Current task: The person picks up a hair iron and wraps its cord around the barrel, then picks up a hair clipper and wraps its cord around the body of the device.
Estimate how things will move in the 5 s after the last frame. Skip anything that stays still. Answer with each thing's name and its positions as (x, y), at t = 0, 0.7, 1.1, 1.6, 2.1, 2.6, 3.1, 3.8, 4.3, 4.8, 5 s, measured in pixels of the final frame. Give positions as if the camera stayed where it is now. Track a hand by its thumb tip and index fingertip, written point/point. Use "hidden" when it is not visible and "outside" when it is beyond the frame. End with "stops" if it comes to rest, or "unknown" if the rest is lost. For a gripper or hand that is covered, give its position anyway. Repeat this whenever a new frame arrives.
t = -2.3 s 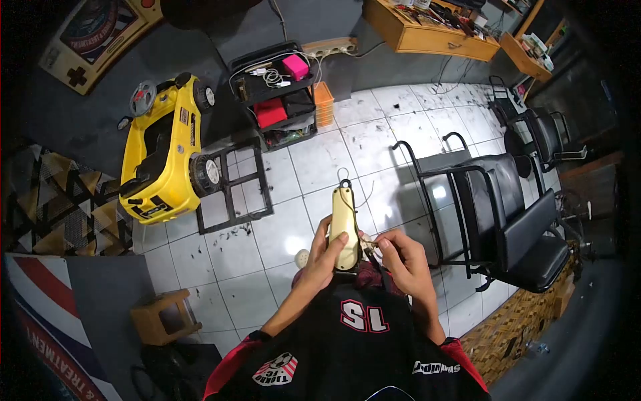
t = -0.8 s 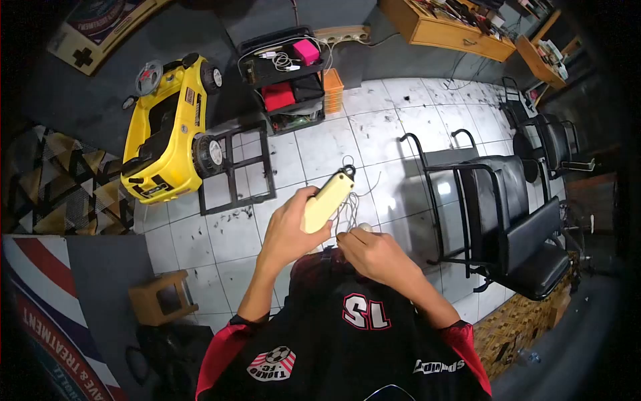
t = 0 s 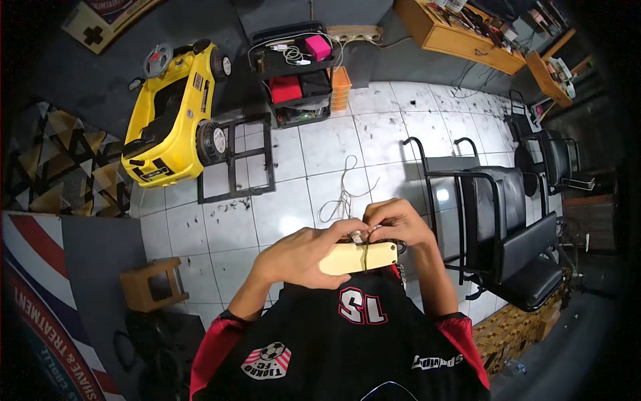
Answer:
cream and black corded hair clipper: (356, 258) (327, 202) (307, 189) (317, 212) (334, 261) (309, 261) (249, 229) (266, 217) (324, 204) (387, 242) (392, 259)
left hand: (344, 281)/(358, 229) (332, 228)/(319, 191) (315, 211)/(296, 174) (323, 228)/(314, 195) (325, 279)/(334, 256) (299, 281)/(309, 242) (246, 251)/(239, 207) (261, 237)/(266, 194) (329, 226)/(326, 190) (376, 259)/(386, 224) (382, 274)/(389, 247)
right hand: (369, 240)/(367, 234) (361, 221)/(361, 215) (378, 215)/(381, 212) (365, 259)/(369, 252) (336, 210)/(347, 203) (342, 234)/(343, 231) (338, 242)/(339, 242) (377, 231)/(367, 228) (424, 222)/(415, 233) (434, 239)/(425, 242) (422, 225)/(421, 233)

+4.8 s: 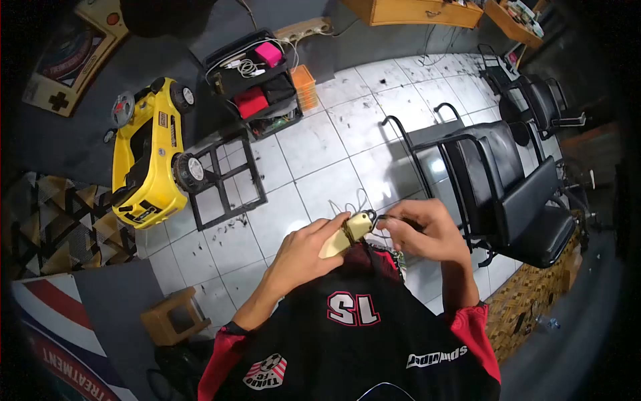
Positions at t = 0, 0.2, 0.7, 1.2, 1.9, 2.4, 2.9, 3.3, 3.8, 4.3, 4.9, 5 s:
cream and black corded hair clipper: (345, 236) (357, 251) (352, 256) (331, 216) (315, 203) (313, 203) (345, 228) (355, 266) (347, 234) (295, 198) (285, 199) (284, 194)
left hand: (343, 254)/(346, 216) (353, 268)/(357, 239) (346, 272)/(359, 236) (340, 238)/(331, 185) (328, 218)/(311, 174) (323, 219)/(304, 173) (345, 248)/(352, 201) (350, 286)/(358, 251) (347, 254)/(349, 207) (305, 218)/(287, 168) (294, 215)/(278, 173) (293, 213)/(276, 170)
right hand: (389, 223)/(383, 228) (376, 210)/(381, 218) (371, 202)/(378, 208) (371, 214)/(370, 211) (398, 206)/(402, 208) (392, 206)/(394, 205) (389, 234)/(387, 237) (367, 233)/(367, 228) (364, 222)/(362, 226) (367, 218)/(367, 213) (371, 211)/(372, 209) (365, 202)/(364, 197)

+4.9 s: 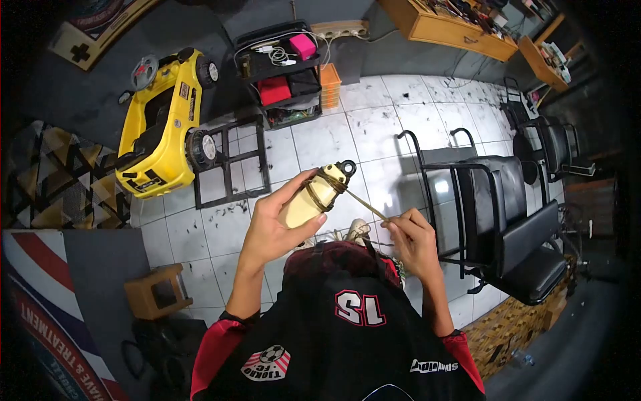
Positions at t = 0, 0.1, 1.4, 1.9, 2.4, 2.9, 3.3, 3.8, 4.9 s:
cream and black corded hair clipper: (312, 198) (313, 194) (330, 207) (320, 210) (295, 211) (283, 213) (280, 220) (287, 188) (260, 210)
left hand: (323, 218)/(312, 172) (323, 216)/(313, 169) (348, 255)/(321, 162) (335, 260)/(310, 166) (310, 260)/(278, 166) (302, 263)/(265, 173) (300, 275)/(267, 177) (306, 224)/(279, 170) (232, 215)/(249, 172)
right hand: (392, 225)/(392, 223) (387, 215)/(387, 210) (372, 126)/(366, 132) (379, 97)/(373, 92) (365, 70)/(359, 65) (356, 48)/(350, 45) (372, 30)/(359, 27) (309, 140)/(310, 131) (349, 157)/(349, 164)

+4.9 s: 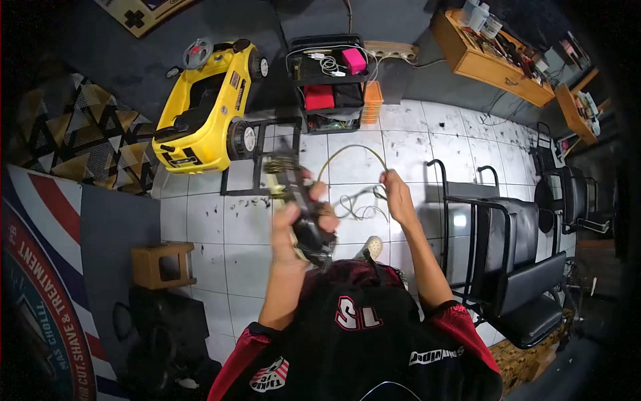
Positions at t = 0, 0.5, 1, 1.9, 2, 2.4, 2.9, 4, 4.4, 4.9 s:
cream and black corded hair clipper: (301, 209) (293, 203) (261, 204) (176, 228) (172, 233) (271, 197) (208, 222) (206, 211) (292, 205) (255, 202)
left hand: (287, 207)/(305, 173) (278, 206)/(303, 165) (270, 231)/(274, 169) (135, 250)/(147, 180) (130, 257)/(144, 181) (270, 228)/(276, 159) (176, 235)/(192, 177) (166, 221)/(198, 156) (291, 210)/(300, 171) (224, 214)/(253, 167)
right hand: (385, 177)/(384, 183) (355, 211)/(355, 209) (362, 192)/(362, 204) (387, 221)/(387, 219) (388, 219)/(390, 209) (310, 218)/(306, 203) (374, 207)/(375, 209) (371, 195)/(374, 204) (359, 151)/(361, 157) (335, 193)/(341, 194)

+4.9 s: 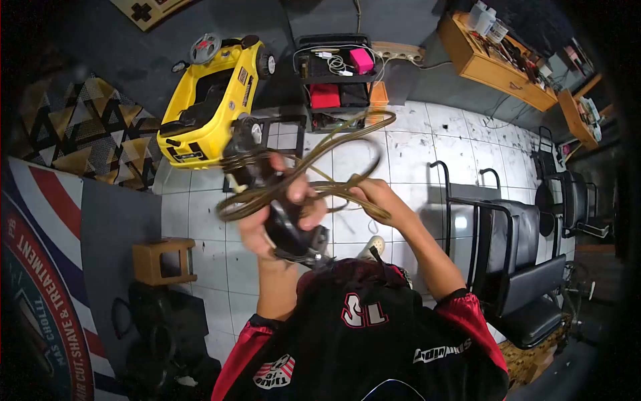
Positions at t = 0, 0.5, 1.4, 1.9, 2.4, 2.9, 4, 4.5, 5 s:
cream and black corded hair clipper: (272, 196) (201, 230) (211, 231) (215, 227) (220, 221) (251, 211) (355, 213) (362, 220) (376, 230)
left hand: (248, 207)/(279, 160) (176, 253)/(187, 188) (181, 259)/(200, 200) (186, 252)/(207, 195) (193, 244)/(215, 187) (229, 224)/(253, 181) (369, 239)/(366, 201) (374, 233)/(387, 196) (382, 254)/(394, 214)
right hand: (350, 190)/(354, 191) (406, 162)/(400, 167) (424, 129)/(415, 133) (427, 126)/(419, 128) (427, 128)/(424, 127) (400, 171)/(396, 171) (428, 202)/(443, 185) (377, 252)/(373, 226) (388, 238)/(380, 228)

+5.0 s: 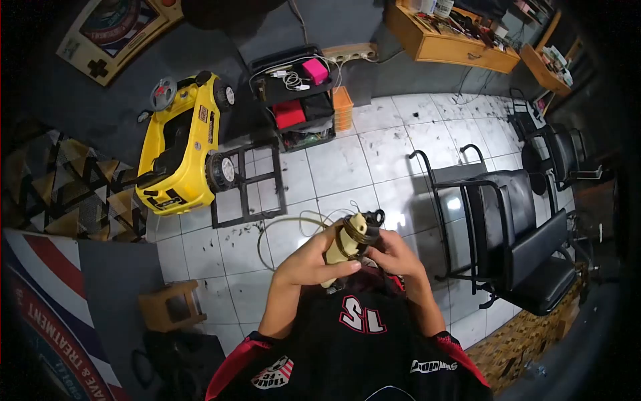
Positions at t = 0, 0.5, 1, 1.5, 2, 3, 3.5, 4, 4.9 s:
cream and black corded hair clipper: (349, 244) (348, 257) (341, 248) (352, 281) (360, 284) (283, 253) (268, 260) (297, 292) (308, 265)
left hand: (355, 268)/(361, 224) (349, 284)/(361, 245) (350, 271)/(356, 243) (353, 304)/(362, 275) (361, 302)/(367, 271) (285, 264)/(282, 231) (288, 271)/(278, 243) (301, 307)/(303, 276) (311, 285)/(313, 242)
right hand: (366, 247)/(355, 239) (421, 214)/(414, 210) (419, 235)/(420, 197) (379, 246)/(373, 249) (364, 243)/(362, 243) (366, 239)/(373, 237) (316, 262)/(318, 251) (292, 227)/(297, 221) (328, 266)/(321, 252)

